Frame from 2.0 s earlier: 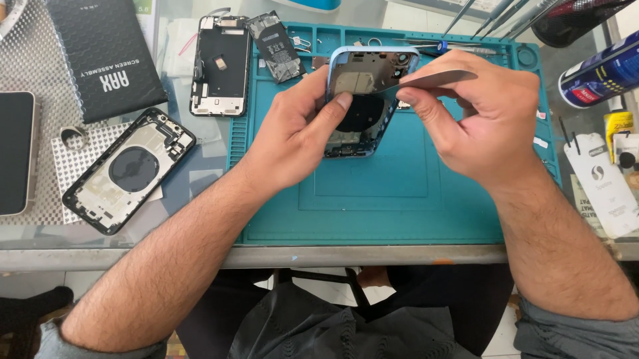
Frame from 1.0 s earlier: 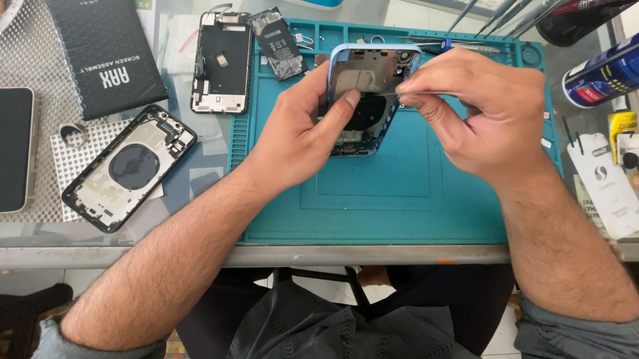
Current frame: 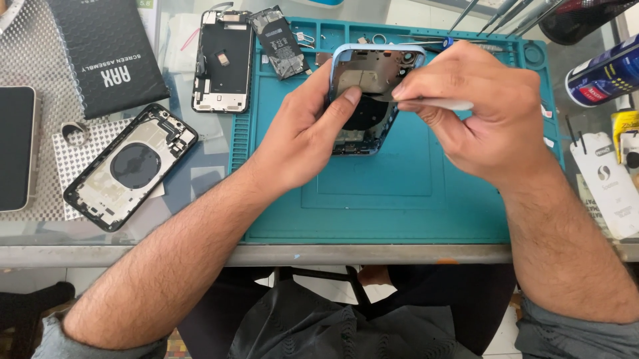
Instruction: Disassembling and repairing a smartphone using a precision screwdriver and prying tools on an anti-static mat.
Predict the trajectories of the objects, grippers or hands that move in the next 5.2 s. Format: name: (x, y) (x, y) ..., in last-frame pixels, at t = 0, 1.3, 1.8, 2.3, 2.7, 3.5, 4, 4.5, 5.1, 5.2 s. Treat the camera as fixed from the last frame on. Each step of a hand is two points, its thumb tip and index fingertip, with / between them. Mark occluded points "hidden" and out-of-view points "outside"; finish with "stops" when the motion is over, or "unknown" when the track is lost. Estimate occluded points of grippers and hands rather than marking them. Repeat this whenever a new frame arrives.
flat metal pry tool: (424, 102) (415, 109) (415, 115) (420, 134) (412, 110) (408, 98) (409, 112) (408, 91) (405, 114) (404, 111)
left hand: (353, 90)/(375, 75) (353, 105)/(376, 97) (353, 108)/(369, 109) (358, 114)/(369, 106) (355, 107)/(379, 92) (357, 107)/(377, 95) (358, 104)/(378, 92) (358, 101)/(388, 80) (359, 112)/(373, 105) (359, 112)/(371, 105)
right hand: (403, 91)/(401, 98) (403, 104)/(405, 107) (400, 107)/(398, 108) (401, 126)/(396, 124) (405, 100)/(401, 109) (399, 96)/(399, 99) (402, 106)/(391, 105) (402, 102)/(400, 94) (410, 106)/(394, 105) (410, 104)/(393, 108)

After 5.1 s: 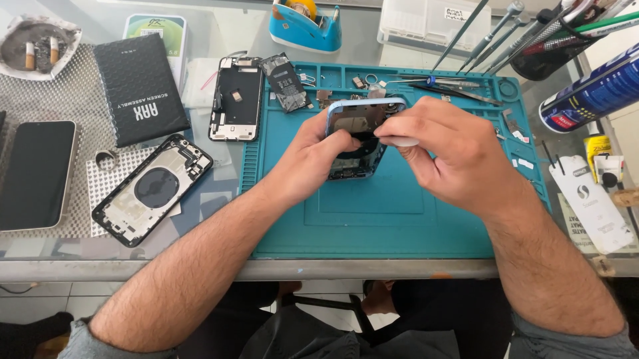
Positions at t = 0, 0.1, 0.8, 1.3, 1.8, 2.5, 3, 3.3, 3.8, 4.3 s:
light blue phone housing: (360, 138) (360, 137) (362, 137) (362, 137) (362, 138) (362, 139) (359, 133) (354, 127) (347, 124) (334, 118)
flat metal pry tool: (391, 140) (391, 138) (392, 143) (388, 140) (388, 140) (389, 143) (402, 131) (461, 64) (424, 97) (406, 100)
round black wireless charging coil: (361, 148) (362, 147) (362, 149) (362, 148) (362, 149) (364, 151) (342, 173) (338, 170) (334, 171) (333, 171)
left hand: (354, 139)/(366, 133) (353, 140)/(364, 134) (352, 134)/(364, 138) (355, 137)/(363, 137) (359, 137)/(367, 136) (363, 139)/(367, 138) (357, 138)/(355, 145) (350, 130)/(355, 132) (335, 121)/(352, 123) (314, 100)/(338, 101)
right hand: (395, 134)/(381, 133) (395, 132)/(381, 136) (402, 132)/(383, 140) (396, 133)/(381, 137) (394, 134)/(381, 138) (398, 134)/(381, 143) (403, 125)/(395, 130) (457, 79)/(447, 83) (439, 98)/(435, 91) (350, 181)/(352, 173)

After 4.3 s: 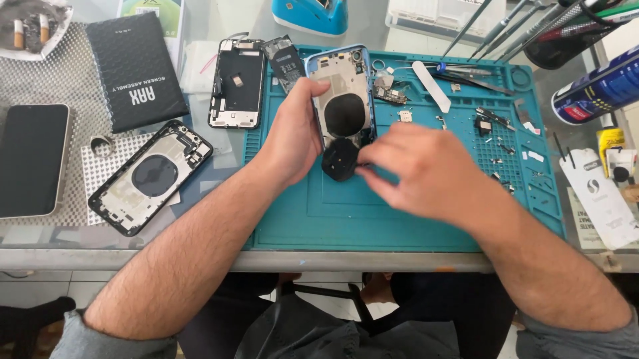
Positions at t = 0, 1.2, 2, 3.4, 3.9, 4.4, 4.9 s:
light blue phone housing: (342, 104) (333, 102) (357, 122) (362, 124) stops
round black wireless charging coil: (340, 160) (341, 141) (360, 133) stops
left hand: (323, 84)/(347, 86) (314, 75)/(338, 85) (341, 104)/(364, 97) (342, 110)/(343, 118) (342, 133)/(372, 102) (348, 134)/(377, 103) (347, 136)/(377, 100)
right hand: (358, 170)/(360, 162) (365, 150)/(357, 140) (377, 131)/(375, 113) (381, 119)/(375, 111) stops

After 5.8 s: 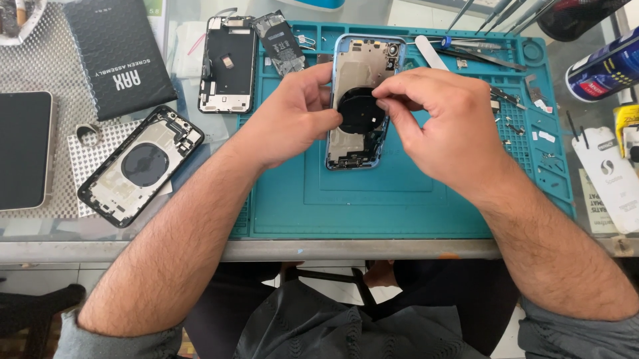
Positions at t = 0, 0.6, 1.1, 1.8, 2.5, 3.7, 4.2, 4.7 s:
left hand: (338, 118)/(374, 84) (345, 124)/(373, 80) (346, 126)/(374, 77) (346, 127)/(376, 77) (344, 127)/(374, 78) (344, 128)/(376, 75) (339, 129)/(376, 77) (347, 127)/(374, 75)

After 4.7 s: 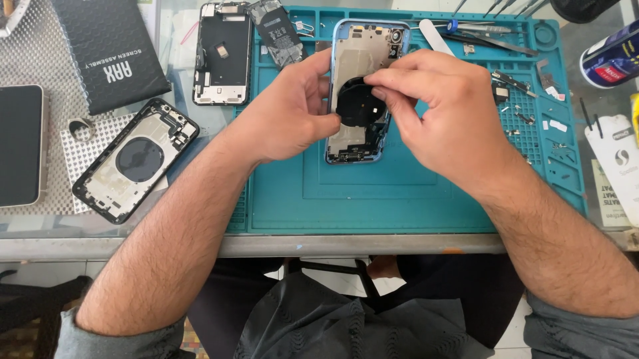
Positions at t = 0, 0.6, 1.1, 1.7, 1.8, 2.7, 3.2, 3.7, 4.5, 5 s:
light blue phone housing: (362, 91) (362, 91) (363, 91) (364, 91) (363, 91) (359, 79) (359, 80) (359, 87) (354, 80) (353, 78)
round black wireless charging coil: (360, 105) (360, 104) (360, 103) (359, 104) (359, 103) (357, 92) (357, 94) (357, 101) (352, 95) (351, 92)
left hand: (346, 118)/(375, 62) (345, 118)/(376, 65) (345, 118)/(376, 66) (343, 117)/(374, 67) (342, 117)/(374, 64) (346, 85)/(359, 59) (345, 84)/(362, 64) (352, 79)/(370, 57) (344, 70)/(359, 45) (356, 103)/(357, 52)
right hand: (377, 87)/(366, 79) (373, 86)/(369, 76) (372, 85)/(370, 77) (373, 86)/(374, 77) (371, 85)/(375, 77) (381, 82)/(386, 62) (378, 84)/(382, 70) (375, 79)/(379, 77) (377, 103)/(381, 60) (380, 100)/(373, 56)

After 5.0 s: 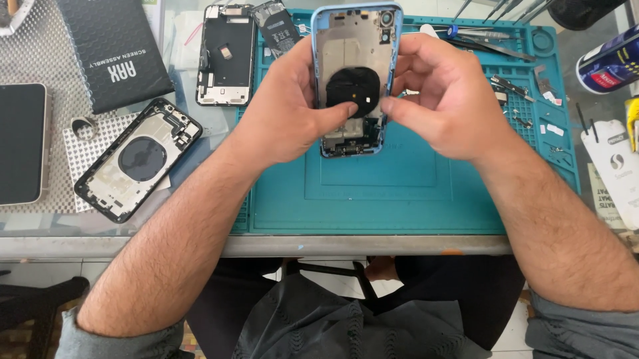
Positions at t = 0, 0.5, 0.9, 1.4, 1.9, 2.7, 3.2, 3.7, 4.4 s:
light blue phone housing: (354, 81) (353, 79) (354, 81) (355, 81) (362, 85) (366, 91) stops
round black wireless charging coil: (352, 95) (352, 91) (352, 92) (353, 92) (360, 98) (363, 104) stops
left hand: (357, 105)/(359, 55) (357, 103)/(357, 55) (357, 104)/(358, 58) (355, 111)/(358, 58) (347, 110)/(365, 57) (357, 106)/(367, 70) (357, 120)/(366, 73) (351, 120)/(370, 69) (341, 119)/(373, 68)
right hand: (381, 103)/(374, 60) (374, 104)/(371, 59) (372, 104)/(371, 75) (376, 106)/(375, 77) (388, 93)/(380, 73) (378, 85)/(381, 69) (379, 89)/(386, 70) (381, 92)/(387, 72) (380, 87)/(381, 70)

